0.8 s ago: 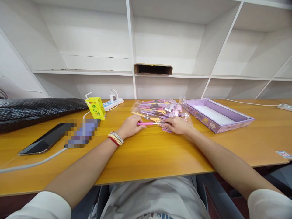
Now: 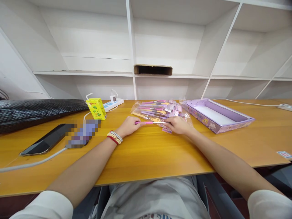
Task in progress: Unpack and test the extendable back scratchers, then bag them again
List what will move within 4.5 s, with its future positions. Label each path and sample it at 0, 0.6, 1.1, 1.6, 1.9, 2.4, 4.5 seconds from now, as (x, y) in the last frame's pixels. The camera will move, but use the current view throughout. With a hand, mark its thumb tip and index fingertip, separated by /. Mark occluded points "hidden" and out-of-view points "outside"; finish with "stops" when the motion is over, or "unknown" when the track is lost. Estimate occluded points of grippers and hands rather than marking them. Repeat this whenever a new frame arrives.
left hand: (144, 123)/(138, 127) (146, 126)/(142, 126) (145, 124)/(140, 131) (146, 126)/(145, 127) (147, 126)/(147, 125) (147, 128)/(145, 129) (153, 128)/(147, 136)

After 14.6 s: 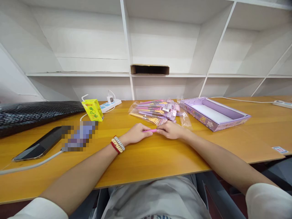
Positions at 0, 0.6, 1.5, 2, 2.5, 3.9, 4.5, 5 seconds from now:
left hand: (154, 133)/(153, 136) (151, 133)/(151, 131) (154, 134)/(149, 139) (153, 135)/(150, 136) (151, 133)/(148, 135) (153, 132)/(149, 133) (150, 130)/(142, 135) (148, 128)/(148, 128)
right hand: (158, 132)/(159, 134) (160, 129)/(161, 131) (158, 131)/(163, 134) (158, 132)/(162, 134) (159, 130)/(162, 130) (158, 134)/(160, 131) (167, 123)/(166, 125) (162, 128)/(162, 128)

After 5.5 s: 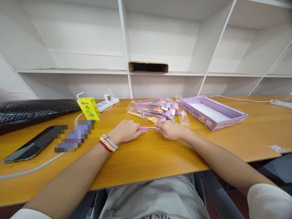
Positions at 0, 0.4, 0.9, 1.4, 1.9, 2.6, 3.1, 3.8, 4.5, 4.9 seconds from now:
pink extendable back scratcher: (149, 128) (150, 129) (151, 127) (152, 122) (145, 115) (139, 109) (131, 106) (157, 122) (169, 123) (168, 124)
clear plastic sleeve: (182, 113) (182, 113) (182, 113) (182, 113) (182, 110) (162, 122) (146, 120) (149, 120) (135, 112) (135, 110)
left hand: (145, 130)/(136, 132) (148, 132)/(138, 132) (148, 130)/(142, 128) (147, 125)/(141, 131) (143, 121)/(140, 121) (144, 119)/(140, 124) (146, 119)/(139, 120) (154, 133)/(151, 125) (138, 115)/(134, 113) (138, 114)/(126, 105)
right hand: (158, 130)/(159, 131) (156, 130)/(159, 133) (158, 129)/(159, 130) (165, 119)/(163, 115) (180, 118)/(188, 112) (166, 120)/(160, 116) (160, 135)/(145, 126) (159, 116)/(158, 123) (158, 125)/(159, 124) (158, 126)/(159, 122)

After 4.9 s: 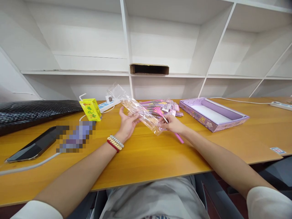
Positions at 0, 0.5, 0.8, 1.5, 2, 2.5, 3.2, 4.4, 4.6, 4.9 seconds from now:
pink extendable back scratcher: (169, 125) (166, 125) (163, 128) (162, 127) (162, 127) (162, 126) (158, 125) (146, 120) stops
clear plastic sleeve: (137, 111) (131, 107) (128, 107) (130, 108) (131, 108) (137, 113) (136, 114) (132, 113) stops
left hand: (139, 114)/(127, 106) (146, 120)/(145, 120) (143, 117)/(143, 118) (147, 120)/(147, 119) (146, 120)/(145, 118) (143, 117)/(143, 118) (145, 119)/(146, 119) (139, 116)/(138, 117) (141, 118)/(139, 119) (142, 119)/(140, 120)
right hand: (159, 127)/(160, 122) (156, 125)/(159, 127) (157, 129)/(161, 131) (157, 128)/(158, 130) (157, 128)/(161, 131) (158, 126)/(162, 130) (158, 129)/(158, 125) (160, 132)/(154, 125) stops

